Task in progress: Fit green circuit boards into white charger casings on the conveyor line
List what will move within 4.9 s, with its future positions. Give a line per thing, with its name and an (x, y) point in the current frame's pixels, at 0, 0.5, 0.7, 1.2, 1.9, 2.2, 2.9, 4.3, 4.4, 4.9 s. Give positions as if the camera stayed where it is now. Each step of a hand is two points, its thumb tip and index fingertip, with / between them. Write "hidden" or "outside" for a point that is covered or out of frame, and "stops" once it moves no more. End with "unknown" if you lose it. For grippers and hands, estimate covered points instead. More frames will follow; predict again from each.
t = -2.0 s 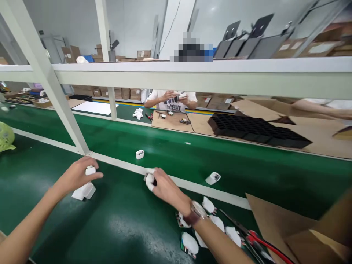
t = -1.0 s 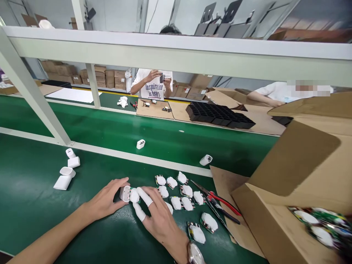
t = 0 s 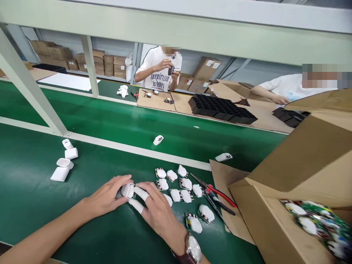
white charger casing: (128, 191) (126, 186) (128, 188) (143, 135) (224, 155) stops
white charger casing: (67, 144) (67, 144) (67, 144) (67, 144) (82, 140) (128, 181) (128, 187) (132, 193) (132, 193) (130, 195)
green circuit board with white pad: (131, 191) (127, 186) (127, 187) (127, 134) hidden hidden hidden hidden hidden hidden
green circuit board with white pad: (161, 173) (161, 173) (161, 173) (156, 170) (139, 183) (144, 184) (135, 189) (133, 194) stops
left hand: (126, 196)/(132, 178) (124, 193)/(129, 192) (126, 191)/(126, 194) (135, 136)/(129, 137) (89, 149)/(86, 138) (128, 188)/(134, 172) (124, 193)/(132, 176) (126, 202)/(134, 181) (126, 202)/(134, 179) (126, 200)/(135, 182)
right hand: (137, 199)/(132, 191) (140, 194)/(135, 182) (144, 191)/(139, 182) (157, 178)/(156, 177) (145, 188)/(139, 183) (148, 189)/(144, 179) (143, 198)/(139, 186) (135, 201)/(129, 191) (135, 200)/(130, 189) (136, 202)/(132, 190)

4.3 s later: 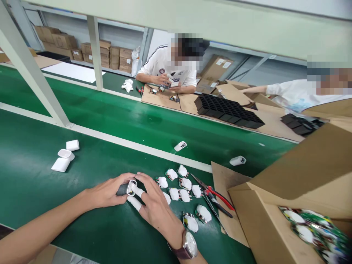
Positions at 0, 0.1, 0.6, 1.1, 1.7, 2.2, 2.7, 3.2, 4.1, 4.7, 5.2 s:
white charger casing: (131, 188) (132, 188) (130, 189) (132, 190) (132, 188) (132, 180) (128, 183) (128, 183) (134, 182) (134, 130) (146, 133)
white charger casing: (73, 145) (73, 145) (73, 145) (73, 145) (73, 145) (73, 145) (73, 145) (73, 145) (73, 145) (73, 145) (87, 139)
green circuit board with white pad: (133, 188) (133, 189) (131, 190) hidden hidden (142, 184) (135, 185) (134, 186) (133, 182) (132, 130) hidden
green circuit board with white pad: (162, 182) (162, 182) (162, 182) (162, 182) (162, 182) (162, 182) (162, 182) (162, 182) (151, 182) (143, 182) (141, 179)
left hand: (125, 196)/(135, 177) (125, 196)/(135, 175) (125, 194)/(135, 178) (129, 194)/(138, 181) (128, 190)/(134, 180) (129, 187)/(134, 168) (129, 190)/(134, 171) (130, 191)/(134, 170) (126, 187)/(128, 191) (127, 133)/(127, 128) (94, 146)/(91, 143)
right hand: (134, 196)/(129, 186) (134, 195)/(130, 184) (135, 197)/(132, 185) (138, 196)/(134, 188) (140, 191)/(137, 195) (151, 189)/(147, 190) (143, 195)/(139, 189) (142, 195)/(137, 191) (157, 182)/(156, 171) (149, 189)/(145, 183) (140, 189)/(140, 186)

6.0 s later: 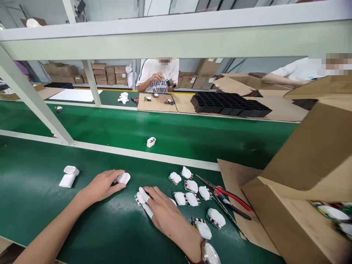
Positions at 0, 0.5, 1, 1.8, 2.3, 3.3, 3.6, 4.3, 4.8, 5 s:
white charger casing: (124, 178) (129, 191) (131, 193) (131, 194) (130, 140) (239, 156) stops
white charger casing: (71, 170) (71, 170) (71, 170) (71, 170) (71, 170) (125, 186) (122, 189) (128, 197) (130, 198) (130, 199)
green circuit board with white pad: (141, 197) (138, 193) (136, 194) (133, 194) (130, 140) hidden hidden hidden hidden hidden
green circuit board with white pad: (173, 202) (173, 202) (173, 202) (157, 197) (147, 194) (145, 195) (143, 192) (136, 198) (135, 198) (133, 202)
left hand: (123, 185)/(126, 173) (130, 196)/(135, 180) (132, 199)/(137, 185) (130, 198)/(133, 201) (131, 141)/(133, 139) (129, 198)/(129, 171) (130, 199)/(131, 175) (135, 202)/(135, 188) (136, 204)/(137, 192) (136, 206)/(139, 195)
right hand: (155, 207)/(143, 201) (146, 199)/(140, 187) (144, 202)/(138, 195) (156, 189)/(151, 181) (155, 205)/(152, 203) (151, 198)/(144, 194) (149, 196)/(143, 186) (143, 206)/(137, 196) (141, 207)/(135, 202) (136, 209)/(131, 199)

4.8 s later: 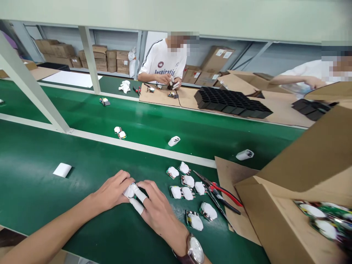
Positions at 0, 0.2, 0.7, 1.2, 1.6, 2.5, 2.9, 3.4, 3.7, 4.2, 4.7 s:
white charger casing: (130, 191) (130, 192) (138, 189) (147, 127) (172, 135) stops
white charger casing: (62, 170) (62, 170) (62, 170) (62, 170) (62, 170) (91, 175) (134, 185) (132, 185) (131, 183) (134, 186) (135, 187)
green circuit board with white pad: (133, 190) (131, 193) (136, 187) (127, 128) hidden hidden hidden hidden hidden hidden hidden
green circuit board with white pad: (122, 135) (122, 135) (122, 135) (122, 135) (162, 138) (152, 179) (154, 180) (143, 185) (139, 183) (138, 186) (135, 189)
left hand: (133, 195)/(135, 184) (133, 197)/(136, 187) (128, 190)/(134, 192) (127, 131)/(126, 131) (156, 142)/(153, 139) (93, 177)/(97, 165) (132, 193)/(139, 177) (129, 189)/(137, 171) (129, 188)/(137, 170) (131, 192)/(138, 172) (131, 194)/(137, 171)
right hand: (139, 198)/(133, 194) (133, 200)/(129, 191) (145, 189)/(142, 178) (152, 187)/(145, 179) (155, 184)/(149, 177) (152, 184)/(146, 179) (153, 184)/(149, 179) (147, 192)/(142, 179) (146, 192)/(140, 181) (143, 194)/(138, 185) (137, 195)/(131, 186)

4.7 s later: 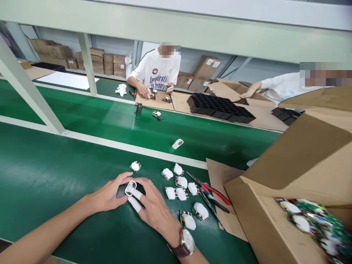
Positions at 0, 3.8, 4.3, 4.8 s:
white charger casing: (131, 188) (178, 155) stops
bunch of white charger casings: hidden hidden outside (47, 175)
right hand: (133, 197)/(127, 188) (100, 218)/(102, 206) unknown

